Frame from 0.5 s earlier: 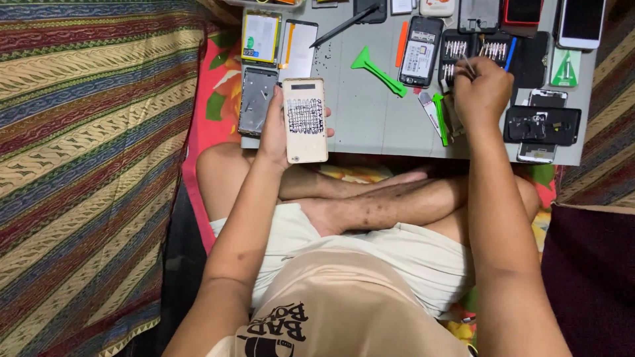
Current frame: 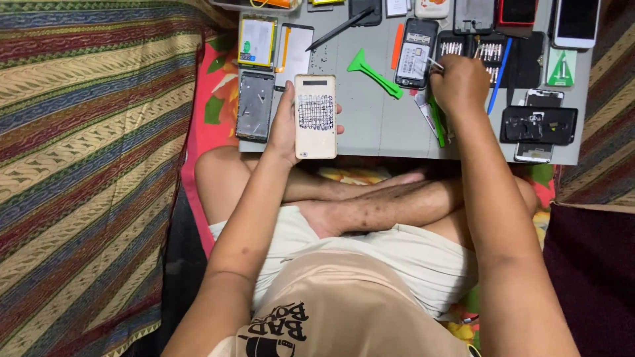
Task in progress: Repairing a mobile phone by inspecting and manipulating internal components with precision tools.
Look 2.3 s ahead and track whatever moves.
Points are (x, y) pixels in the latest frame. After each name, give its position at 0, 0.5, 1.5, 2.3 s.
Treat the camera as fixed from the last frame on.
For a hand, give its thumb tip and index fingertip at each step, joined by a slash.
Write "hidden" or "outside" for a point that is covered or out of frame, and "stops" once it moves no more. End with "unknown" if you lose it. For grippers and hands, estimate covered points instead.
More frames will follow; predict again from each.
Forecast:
beige phone with black printed pattern: (316, 117) (319, 102) (304, 111) (295, 101)
metal tweezers: (435, 63) (469, 53) (475, 42) (368, 139)
left hand: (286, 84)/(327, 87) (290, 70)/(330, 74) (269, 82)/(323, 89) (251, 79)/(312, 77)
right hand: (443, 73)/(439, 68) (460, 65)/(451, 65) (449, 51)/(444, 54) (361, 132)/(360, 129)

